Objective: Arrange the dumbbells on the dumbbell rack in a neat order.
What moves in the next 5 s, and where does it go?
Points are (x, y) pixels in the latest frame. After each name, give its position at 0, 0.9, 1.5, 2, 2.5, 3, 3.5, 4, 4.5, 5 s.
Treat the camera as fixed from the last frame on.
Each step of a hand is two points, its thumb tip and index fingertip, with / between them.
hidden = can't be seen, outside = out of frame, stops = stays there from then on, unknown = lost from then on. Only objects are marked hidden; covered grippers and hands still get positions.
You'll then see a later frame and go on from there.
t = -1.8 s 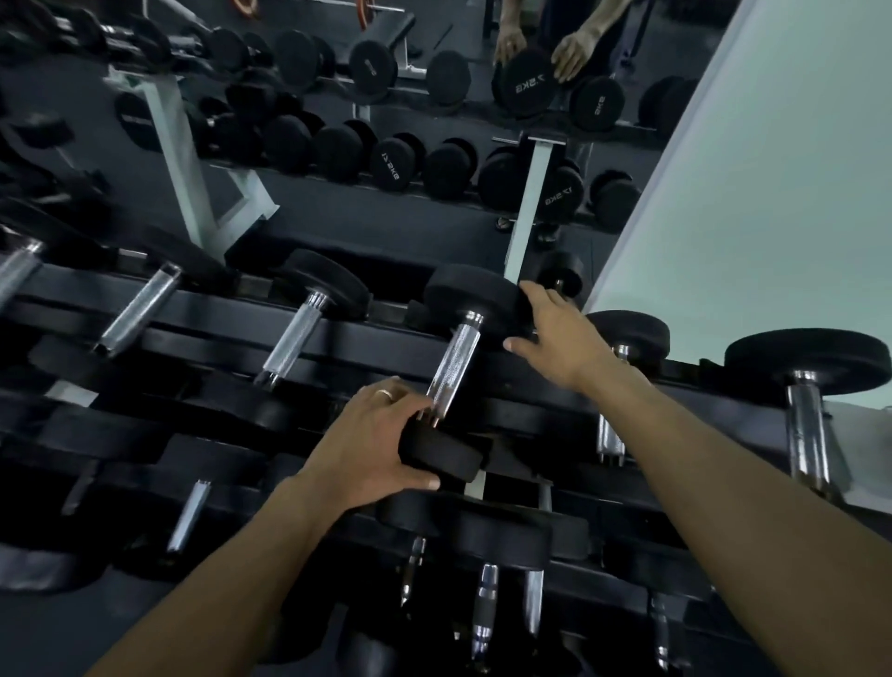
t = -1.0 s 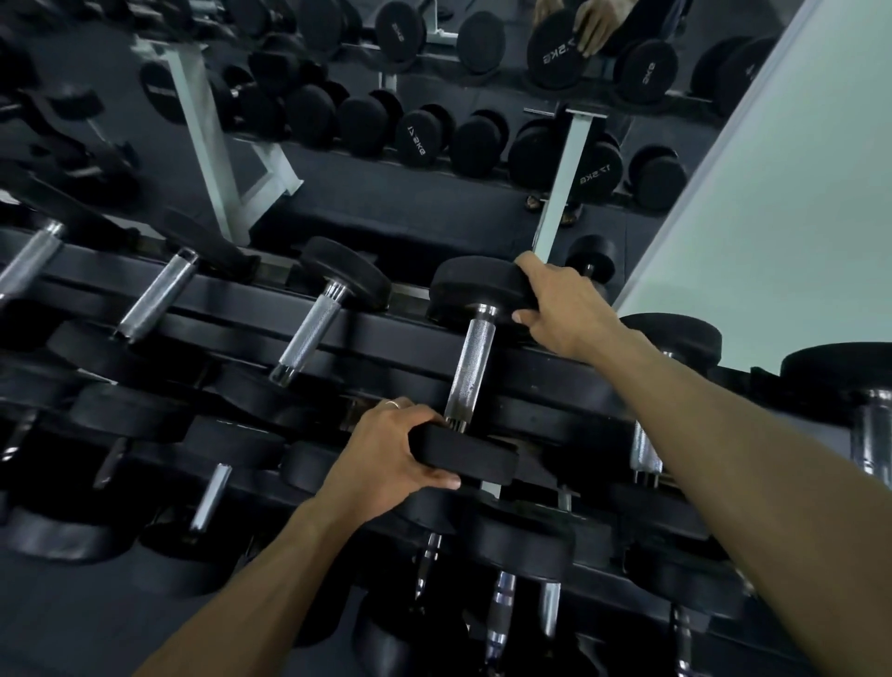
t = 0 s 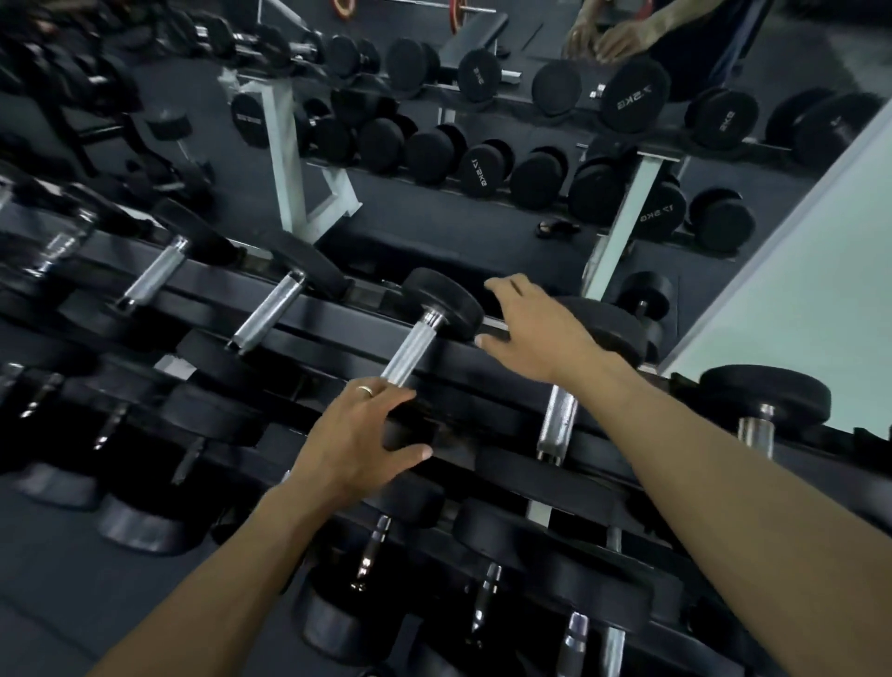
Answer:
medium black dumbbell with chrome handle: (411, 352) (400, 350) (396, 358) (392, 350) (392, 350) (392, 350) (392, 350) (392, 350) (392, 350) hidden
left hand: (431, 453)/(414, 390) (377, 446)/(379, 395) (356, 430)/(349, 365) (233, 372)/(232, 324) (219, 389)/(224, 337) (228, 385)/(227, 343) (215, 382)/(219, 321) (112, 337)/(106, 273) (102, 340)/(112, 298) (107, 340)/(115, 300)
right hand: (477, 337)/(487, 282) (425, 304)/(429, 276) (391, 302)/(409, 266) (301, 287)/(327, 237) (303, 276)/(317, 262) (294, 269)/(305, 250) (273, 259)/(291, 225) (167, 242)/(188, 197) (179, 236)/(184, 204) (175, 234)/(180, 206)

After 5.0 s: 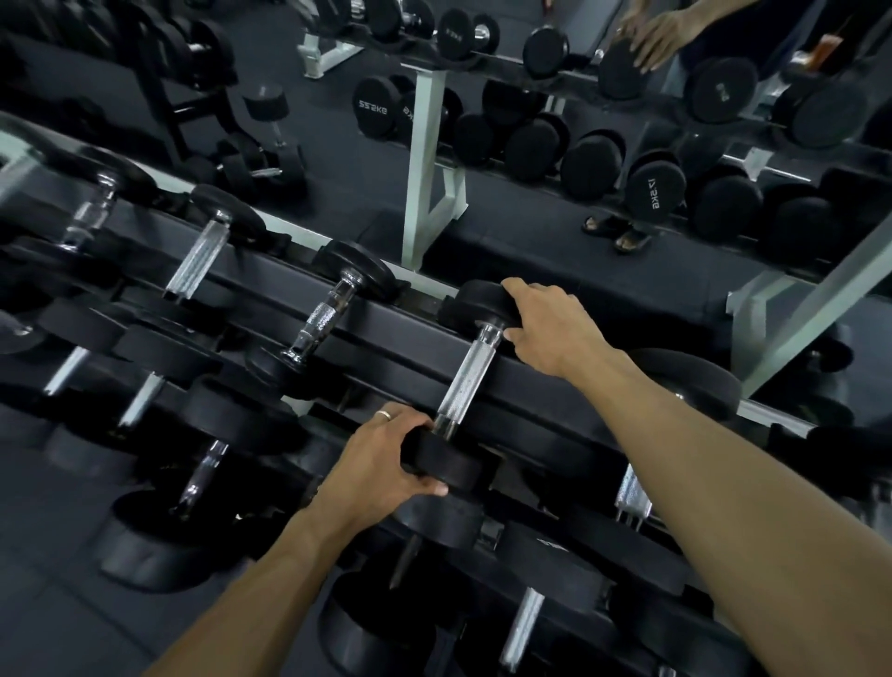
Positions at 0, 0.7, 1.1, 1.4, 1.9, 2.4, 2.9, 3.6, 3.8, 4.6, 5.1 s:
left hand: (449, 490)/(436, 422) (336, 411)/(322, 350) (283, 398)/(285, 338) (286, 395)/(288, 347) (287, 393)/(289, 349) (267, 387)/(267, 318) (146, 329)/(153, 284) (145, 316)/(152, 296) (142, 316)/(152, 285) (40, 273)/(47, 233) (36, 264)/(49, 243)
right hand: (506, 331)/(505, 290) (372, 307)/(389, 254) (357, 287)/(375, 242) (360, 279)/(367, 259) (353, 273)/(358, 256) (286, 251)/(305, 212) (219, 223)/(233, 183) (231, 219)/(242, 211) (214, 217)/(228, 197) (99, 177)/(109, 148) (123, 181)/(139, 167)

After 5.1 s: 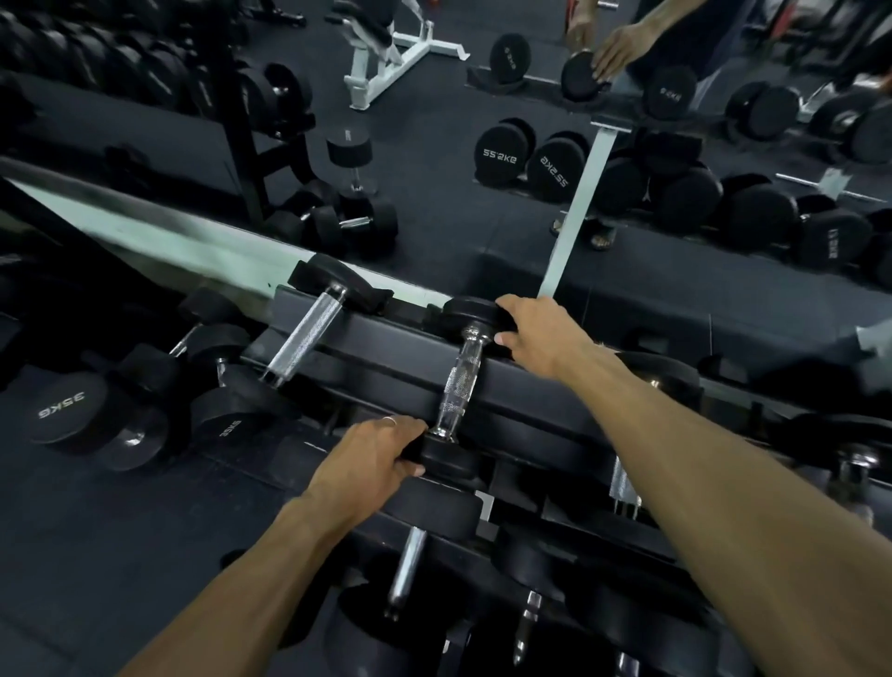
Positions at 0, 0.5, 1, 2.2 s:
left hand: (422, 466)/(421, 430) (418, 469)/(419, 424) (330, 434)/(324, 371) (271, 413)/(270, 374)
right hand: (499, 335)/(499, 311) (492, 334)/(496, 323) (389, 311)/(402, 273) (338, 284)/(346, 274)

